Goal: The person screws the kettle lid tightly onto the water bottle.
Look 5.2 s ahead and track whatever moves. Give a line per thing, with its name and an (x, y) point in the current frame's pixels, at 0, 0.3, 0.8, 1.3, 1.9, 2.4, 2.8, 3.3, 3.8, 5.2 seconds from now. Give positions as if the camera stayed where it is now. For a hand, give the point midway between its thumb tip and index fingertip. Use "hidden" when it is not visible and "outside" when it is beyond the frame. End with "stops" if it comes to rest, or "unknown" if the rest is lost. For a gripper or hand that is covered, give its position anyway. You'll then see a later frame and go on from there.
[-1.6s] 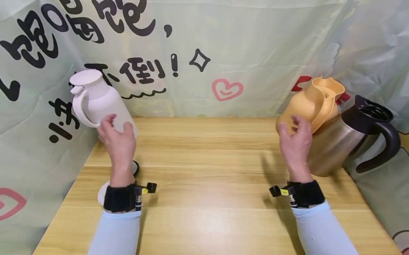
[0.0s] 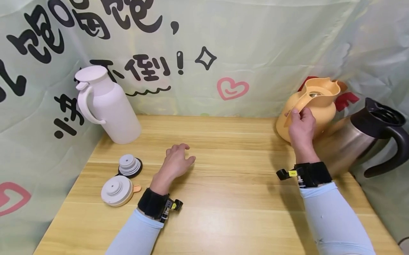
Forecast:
yellow thermos jug: (308, 111) (295, 113) (275, 118) (258, 124) (236, 129) (236, 130) (229, 131) (228, 130) (226, 127) (224, 125)
left hand: (195, 153) (195, 152) (199, 152) (209, 148) (225, 143) (244, 142) (239, 148) (236, 147) (235, 142) (227, 141)
right hand: (298, 109) (291, 112) (270, 121) (249, 129) (232, 141) (258, 130) (252, 132) (250, 132) (248, 127) (249, 128)

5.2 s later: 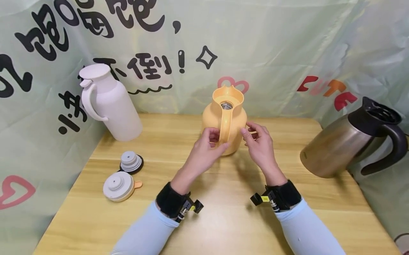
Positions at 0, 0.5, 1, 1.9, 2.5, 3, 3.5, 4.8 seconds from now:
yellow and white screw lid: (119, 186) (119, 186) (119, 186) (136, 185) (187, 162) (224, 157) (240, 155) (250, 88)
left hand: (226, 138) (177, 147) (130, 160) (139, 179) (189, 161) (226, 159) (241, 159) (235, 130)
right hand: (248, 126) (249, 131) (256, 132) (256, 135) (248, 140) (240, 152) (250, 153) (263, 84)

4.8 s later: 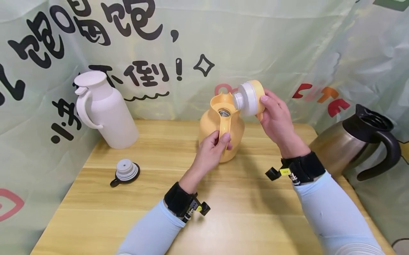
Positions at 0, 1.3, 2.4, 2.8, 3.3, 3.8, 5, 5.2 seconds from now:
yellow and white screw lid: (249, 98) (226, 103) stops
right hand: (261, 93) (228, 99) (223, 102) stops

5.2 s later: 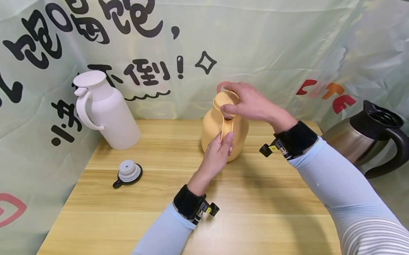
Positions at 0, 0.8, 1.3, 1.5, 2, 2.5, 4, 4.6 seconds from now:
right hand: (224, 99) (234, 95) (233, 97) (232, 98) (227, 102) (227, 99) stops

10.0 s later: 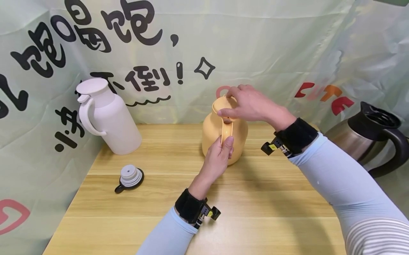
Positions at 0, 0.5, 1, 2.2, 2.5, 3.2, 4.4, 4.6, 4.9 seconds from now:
yellow thermos jug: (226, 132) (224, 132) (224, 132) (225, 131) (225, 131) (223, 132) (184, 125) (173, 124) (162, 121)
yellow and white screw lid: (226, 107) (224, 107) (224, 107) (224, 107) (225, 106) (224, 107) (179, 100) (167, 99) (153, 96)
left hand: (236, 143) (238, 145) (238, 144) (237, 144) (237, 144) (231, 144) (182, 133) (171, 131) (158, 125)
right hand: (227, 106) (226, 108) (225, 106) (226, 104) (227, 103) (244, 110) (248, 141) (248, 144) (248, 146)

